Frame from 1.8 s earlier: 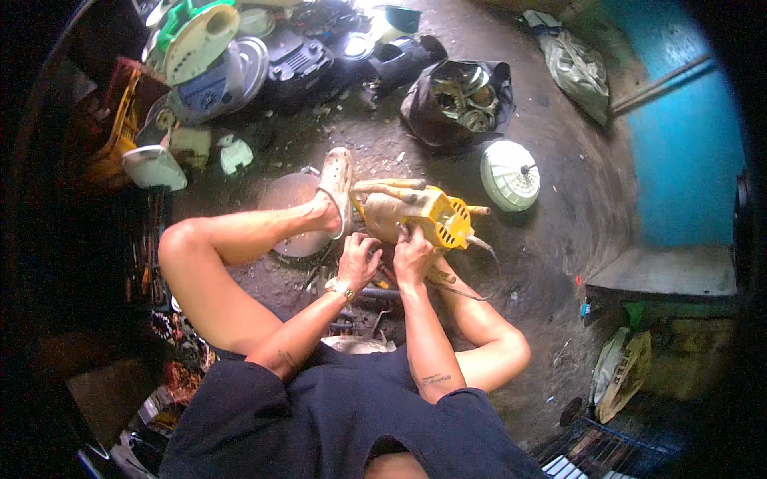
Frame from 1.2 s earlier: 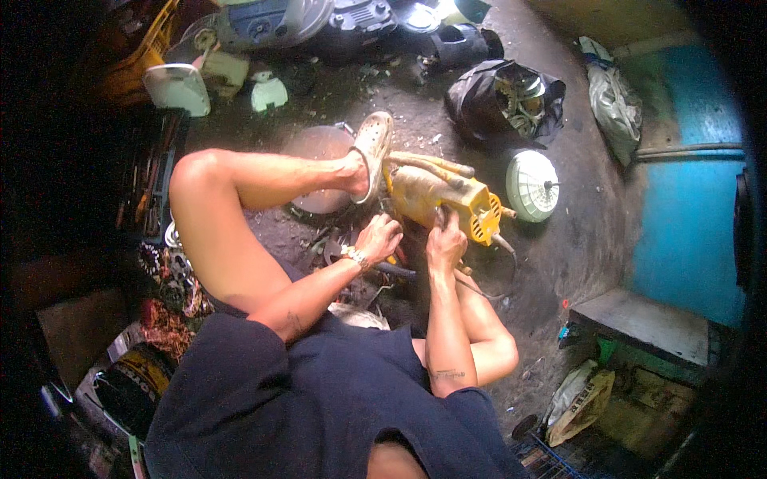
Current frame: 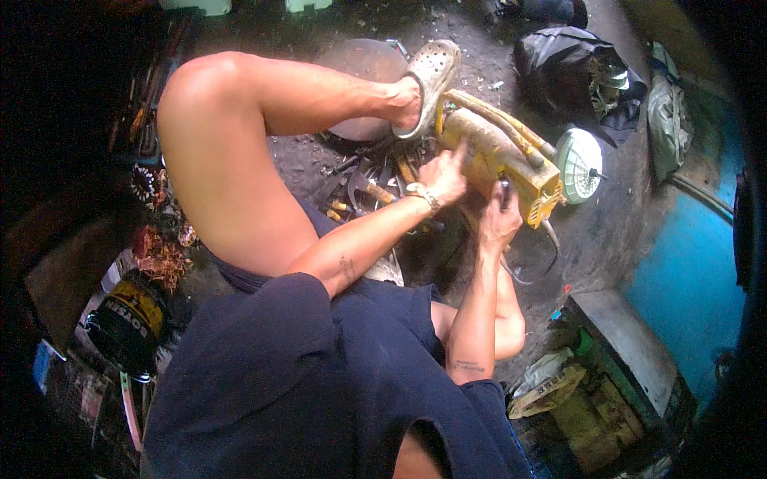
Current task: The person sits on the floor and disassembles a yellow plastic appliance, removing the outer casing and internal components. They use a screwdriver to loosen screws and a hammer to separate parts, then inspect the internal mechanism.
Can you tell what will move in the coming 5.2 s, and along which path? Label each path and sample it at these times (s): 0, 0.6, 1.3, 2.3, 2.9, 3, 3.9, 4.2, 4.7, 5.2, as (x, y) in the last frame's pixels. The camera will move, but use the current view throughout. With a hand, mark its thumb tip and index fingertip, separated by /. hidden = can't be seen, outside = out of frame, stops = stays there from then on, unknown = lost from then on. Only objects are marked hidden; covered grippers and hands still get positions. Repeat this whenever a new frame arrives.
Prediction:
small thin metal plate: hidden hidden hidden hidden (463, 160) (462, 163) hidden hidden hidden (479, 170)
left hand: (458, 177)/(462, 136) (472, 187)/(479, 149) (483, 198)/(485, 153) (474, 141)/(464, 150) (455, 163)/(450, 166) (453, 167)/(449, 171) (452, 140)/(444, 145) (456, 142)/(448, 143) (459, 138)/(449, 136) (475, 175)/(464, 172)

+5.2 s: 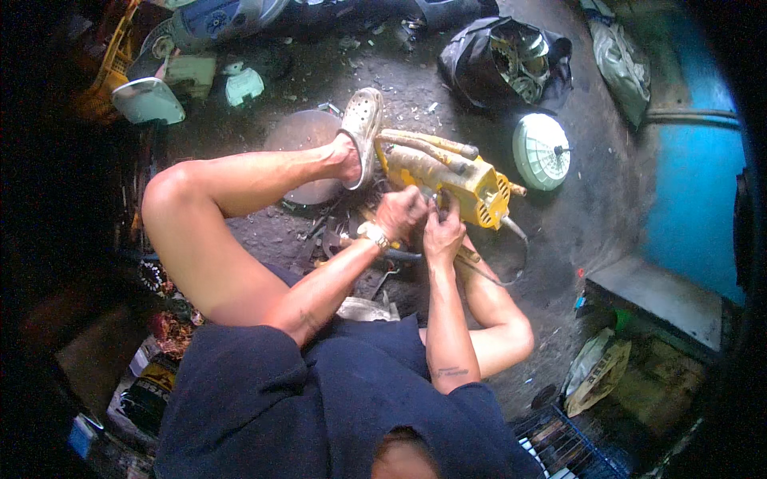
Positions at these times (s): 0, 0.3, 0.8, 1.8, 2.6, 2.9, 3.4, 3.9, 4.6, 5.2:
small metal wrench: (440, 204) (437, 198) (419, 189) (439, 197) (427, 257) (424, 257) (425, 254) stops
left hand: (424, 199)/(414, 200) (360, 219)/(358, 224) (493, 19)/(491, 18) (376, 204)/(378, 197) (429, 194)/(430, 182) (422, 194)/(426, 183) (419, 185)/(421, 173) (421, 191)/(424, 179) (426, 200)/(426, 169) (433, 225)/(418, 182)
right hand: (433, 198)/(446, 186) (435, 197)/(442, 191) (414, 193)/(424, 182) (437, 199)/(439, 184) (423, 257)/(427, 248) (419, 257)/(424, 246) stops

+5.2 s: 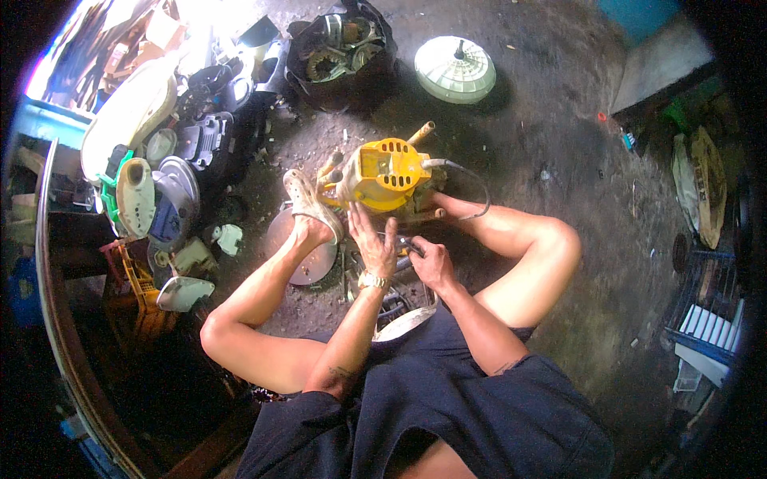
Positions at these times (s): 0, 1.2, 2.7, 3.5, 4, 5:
yellow motor appliance with tube frame and cord: (379, 176) (381, 176) (380, 179) (376, 183) (325, 207) (327, 202)
small metal wrench: (411, 247) hidden (433, 235) (436, 207) (325, 261) (349, 162)
left hand: (394, 221)/(356, 203) (364, 202)/(356, 196) (357, 230)/(353, 233) (340, 143)/(323, 146) (276, 167)/(278, 171) (311, 189)/(275, 203)
right hand: (411, 253)/(409, 240) (409, 252)/(407, 242) (433, 235)/(429, 229) (427, 202)/(420, 226) (324, 262)/(324, 258) (349, 161)/(350, 166)

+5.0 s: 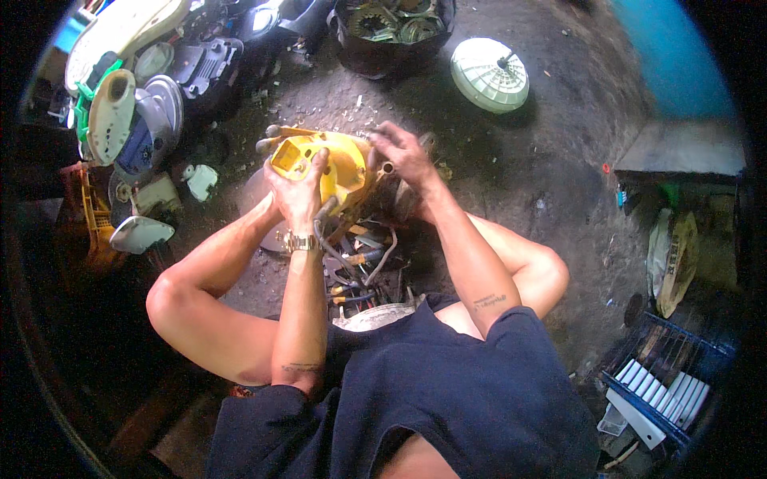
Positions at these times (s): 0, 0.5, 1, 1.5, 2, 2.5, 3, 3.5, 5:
yellow motor appliance with tube frame and cord: (326, 170) (362, 149) (350, 173) (353, 177) (356, 181) stops
small metal wrench: (372, 137) (387, 168) (400, 197) (387, 210) (392, 194) (389, 185) (408, 166) (404, 168) (399, 176)
left hand: (320, 154)/(269, 158) (380, 161)/(360, 94) (361, 164)/(356, 121) (366, 171)/(359, 143) (368, 173)/(362, 144) (368, 197)/(364, 147) (367, 193)/(361, 145) (368, 188)/(360, 147) (370, 181)/(361, 149)
right hand: (373, 137)/(370, 141) (389, 182)/(384, 167) (396, 204)/(396, 200) (397, 207)/(399, 184) (391, 204)/(394, 186) (391, 193)/(396, 181) (400, 161)/(399, 160) (408, 162)/(398, 158) (402, 196)/(396, 180)

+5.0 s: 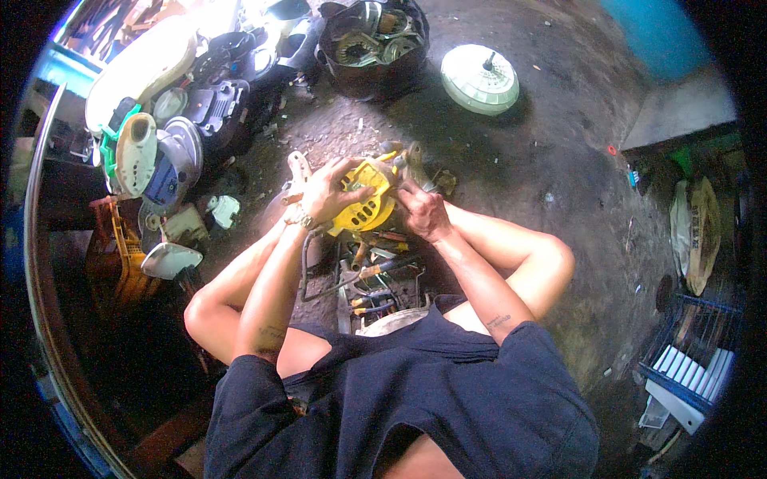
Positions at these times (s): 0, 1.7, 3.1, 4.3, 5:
small metal wrench: (399, 186) (407, 192) (412, 195) (415, 200) hidden
left hand: (370, 192)/(359, 164) (342, 262)/(341, 266) (359, 260)/(355, 266) (361, 264)/(356, 268) (375, 266)/(383, 275)
right hand: (404, 204)/(397, 190) (407, 203)/(402, 189) (410, 200)/(405, 190) (405, 198)/(409, 191) (395, 277)/(403, 266)

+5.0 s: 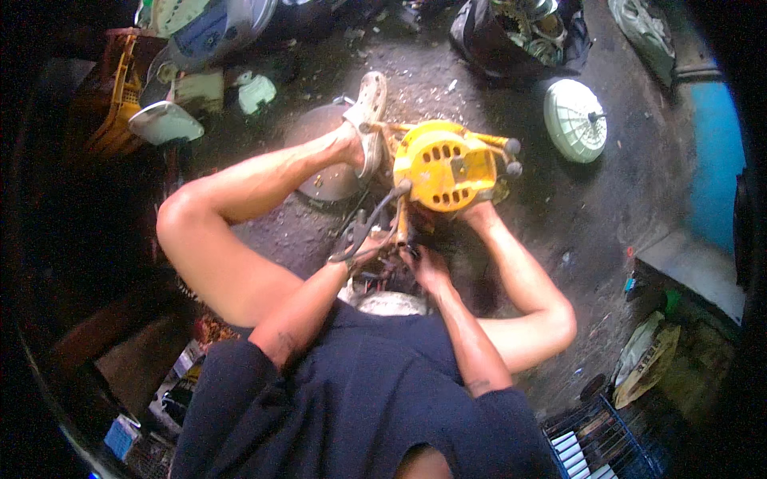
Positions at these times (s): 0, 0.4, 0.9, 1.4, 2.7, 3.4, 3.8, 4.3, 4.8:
small metal wrench: hidden hidden (456, 228) (452, 189) (461, 185) (485, 188) (456, 190) stops
left hand: (392, 235)/(392, 245) (324, 197)/(331, 197) (339, 214)/(333, 216) (410, 301)/(418, 289) (445, 195)/(462, 136) (448, 194)/(459, 134) (446, 197)/(460, 135) stops
right hand: (406, 254)/(416, 246) (448, 237)/(450, 232) (452, 235)/(454, 221) (449, 197)/(450, 194) (464, 193)/(462, 186) (482, 196)/(486, 189) (458, 209)/(457, 189) (452, 207)/(452, 189) (457, 209)/(462, 187)

